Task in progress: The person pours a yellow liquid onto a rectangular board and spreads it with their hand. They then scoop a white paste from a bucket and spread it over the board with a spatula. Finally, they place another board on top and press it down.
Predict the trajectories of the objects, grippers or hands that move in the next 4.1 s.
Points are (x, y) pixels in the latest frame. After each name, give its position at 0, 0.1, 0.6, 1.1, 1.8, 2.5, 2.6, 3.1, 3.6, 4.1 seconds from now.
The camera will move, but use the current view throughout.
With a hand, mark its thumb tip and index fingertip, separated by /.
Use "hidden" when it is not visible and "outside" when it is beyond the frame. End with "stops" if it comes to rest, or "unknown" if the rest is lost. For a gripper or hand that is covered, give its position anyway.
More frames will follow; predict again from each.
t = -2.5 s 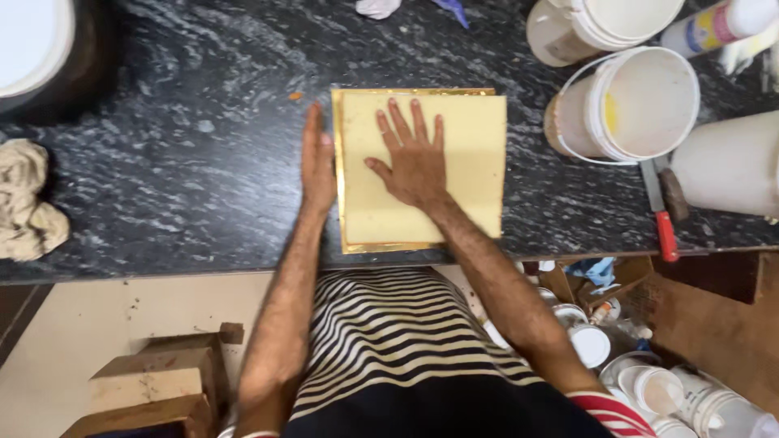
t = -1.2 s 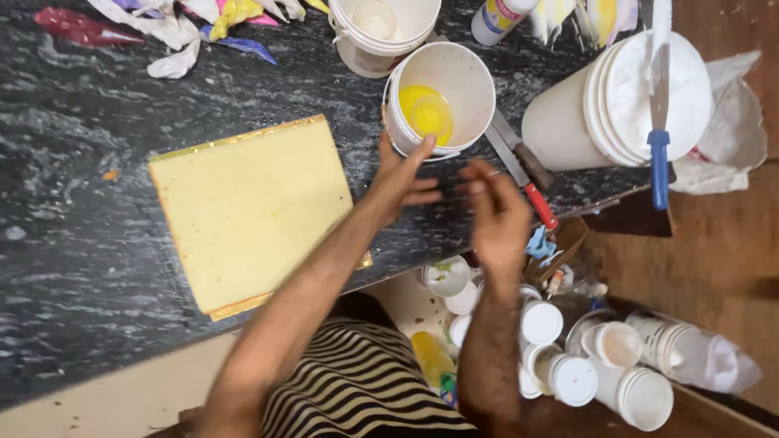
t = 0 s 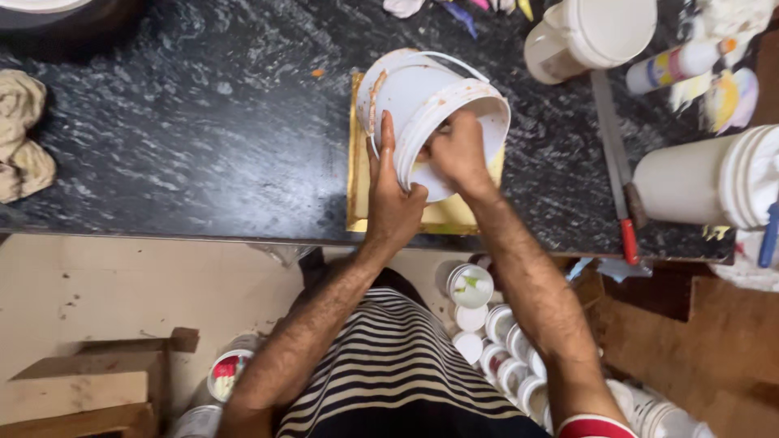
white syrup bucket with handle: (428, 124) (419, 123) (291, 104) (275, 95) stops
small clear plastic cup: hidden hidden (472, 159) (447, 164) (440, 77) (506, 67) (529, 71) (546, 84) (476, 72) (547, 96)
left hand: (410, 189)/(380, 112) (405, 188)/(371, 111) (305, 142)/(255, 135) (391, 208)/(346, 155) (392, 155)/(347, 102) (447, 166)/(401, 102) (466, 175)/(426, 108) (472, 189)/(452, 123) (416, 144)/(363, 83) (484, 226)/(473, 150)
right hand: (426, 130)/(418, 116) (428, 132)/(418, 117) (492, 163)/(491, 138) (464, 167)/(463, 142) (457, 77)/(456, 55) (535, 63)/(532, 44) (558, 67)/(556, 49) (572, 83)/(572, 67) (503, 66)/(501, 52) (570, 97)/(571, 81)

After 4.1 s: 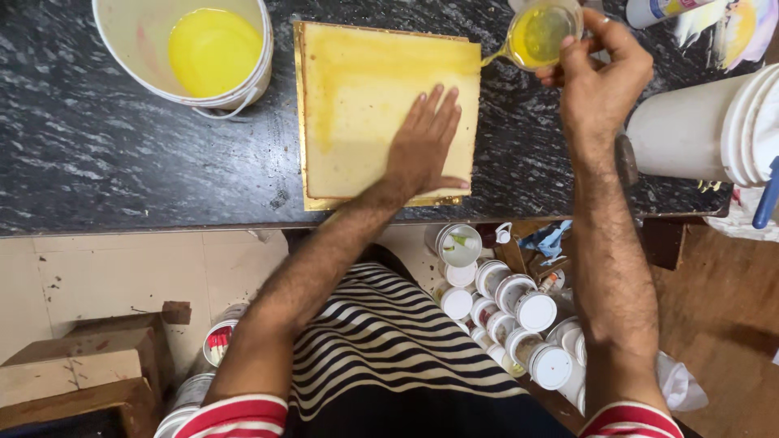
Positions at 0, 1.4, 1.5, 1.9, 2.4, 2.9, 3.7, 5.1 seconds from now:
white syrup bucket with handle: (186, 49) (186, 49) (186, 49) (186, 49) (186, 49) (182, 13) (372, 47) (213, 48)
small clear plastic cup: (544, 34) (462, 68) (436, 64) (495, 89) (428, 127) (461, 153) (407, 129) (420, 128)
left hand: (468, 192)/(456, 103) (391, 154)/(338, 79) (382, 143)/(314, 67) (435, 190)/(403, 100) (379, 197)/(320, 117) (215, 57)/(187, 36) (340, 110)/(286, 34) (233, 84)/(192, 59)
right hand: (571, 35)/(573, 12) (487, 70)/(493, 52) (464, 66)/(470, 50) (511, 98)/(518, 88) (447, 150)/(441, 140) (480, 158)/(488, 149) (429, 132)/(432, 118) (445, 134)/(447, 116)

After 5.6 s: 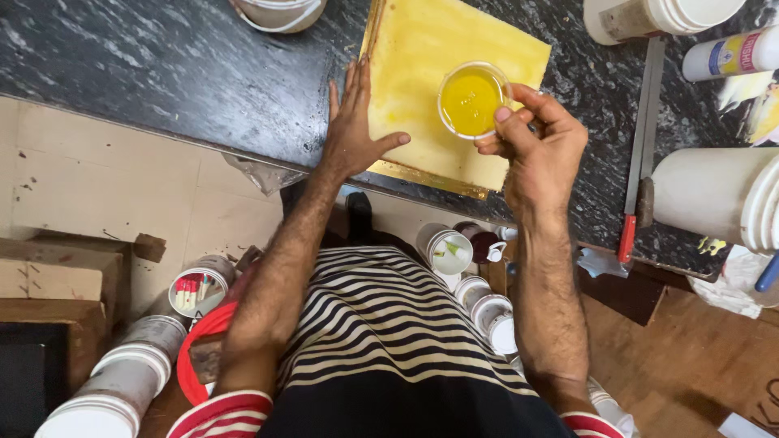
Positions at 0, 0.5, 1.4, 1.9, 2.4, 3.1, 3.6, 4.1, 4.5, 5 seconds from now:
small clear plastic cup: (473, 101) (485, 84) (545, 125) (467, 95) (558, 136) (468, 130) (452, 98) (575, 132) (631, 93) (624, 97)
left hand: (408, 138)/(358, 61) (419, 141)/(366, 55) (415, 153)/(355, 84) (410, 149)/(343, 67) (498, 198)/(437, 141) (450, 168)/(367, 141) (414, 139)/(322, 96) (490, 241)/(484, 165) (473, 188)/(439, 103) (460, 207)/(454, 122)
right hand: (501, 110)/(505, 89) (513, 91)/(519, 71) (567, 135)/(577, 116) (495, 105)/(504, 80) (581, 145)/(593, 130) (495, 138)/(503, 121) (480, 104)/(488, 86) (597, 142)/(613, 133) (652, 106)/(668, 100) (644, 111)/(662, 105)

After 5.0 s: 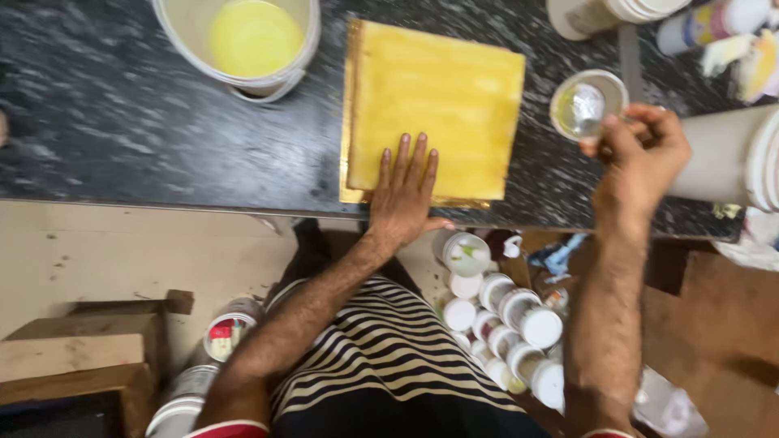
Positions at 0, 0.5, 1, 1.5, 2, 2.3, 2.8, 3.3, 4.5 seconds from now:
small clear plastic cup: (588, 106) (477, 138) (429, 143) (353, 66) outside outside outside outside outside
left hand: (452, 230)/(431, 151) (226, 46)/(177, 29) outside outside outside outside outside outside (240, 77)/(208, 66)
right hand: (610, 117)/(626, 109) (502, 145)/(509, 130) (453, 150)/(458, 135) (376, 78)/(390, 56) outside outside outside outside outside

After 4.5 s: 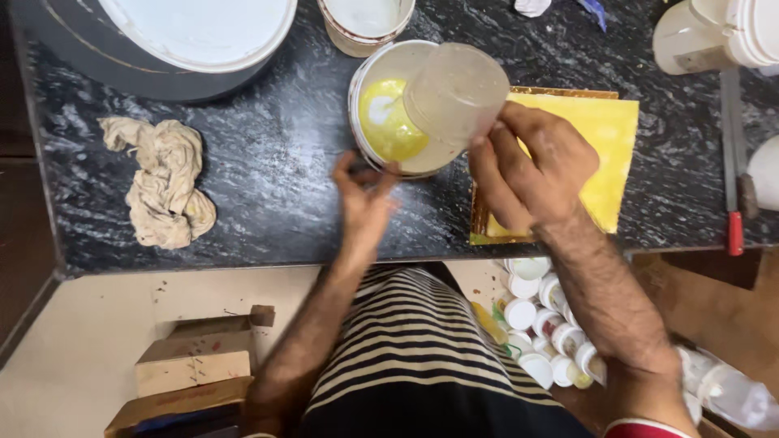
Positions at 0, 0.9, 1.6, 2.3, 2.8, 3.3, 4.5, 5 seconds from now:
white syrup bucket with handle: (402, 112) (582, 151) (618, 174) (644, 189) (695, 236) (736, 282) (441, 168) (365, 148)
small clear plastic cup: (455, 95) (566, 212) (586, 202) (588, 213) hidden hidden (582, 218) (579, 228)
left hand: (390, 165)/(349, 148) (540, 226)/(525, 204) (581, 239)/(584, 222) (579, 251)/(600, 232) (603, 266)/(613, 271) (603, 291)/(610, 298) (463, 216)/(423, 204) (497, 246)/(454, 189)
right hand: (487, 130)/(498, 131) (591, 220)/(591, 204) (608, 215)/(608, 198) (611, 213)/(613, 192) (627, 211)/(628, 192) (630, 221)/(621, 207) (604, 229)/(606, 208) (608, 236)/(609, 212)

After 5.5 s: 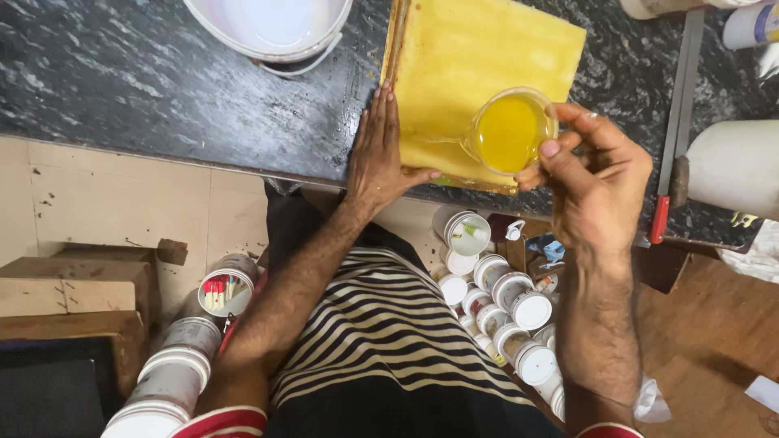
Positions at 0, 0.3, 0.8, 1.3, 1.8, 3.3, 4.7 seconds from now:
small clear plastic cup: (512, 131) (531, 60) (605, 24) (628, 43) (671, 137) (711, 114) (586, 18)
left hand: (440, 175)/(387, 91) (444, 140)/(396, 55) (472, 102)/(434, 2) (478, 164)/(436, 68) (510, 220)/(503, 121) (535, 241)/(553, 154) (468, 125)/(422, 24)
right hand: (547, 143)/(553, 111) (567, 76)/(577, 40) (639, 43)/(653, 10) (656, 61)/(674, 25) (703, 149)/(719, 121) (730, 138)/(755, 116) (614, 39)/(645, 9)

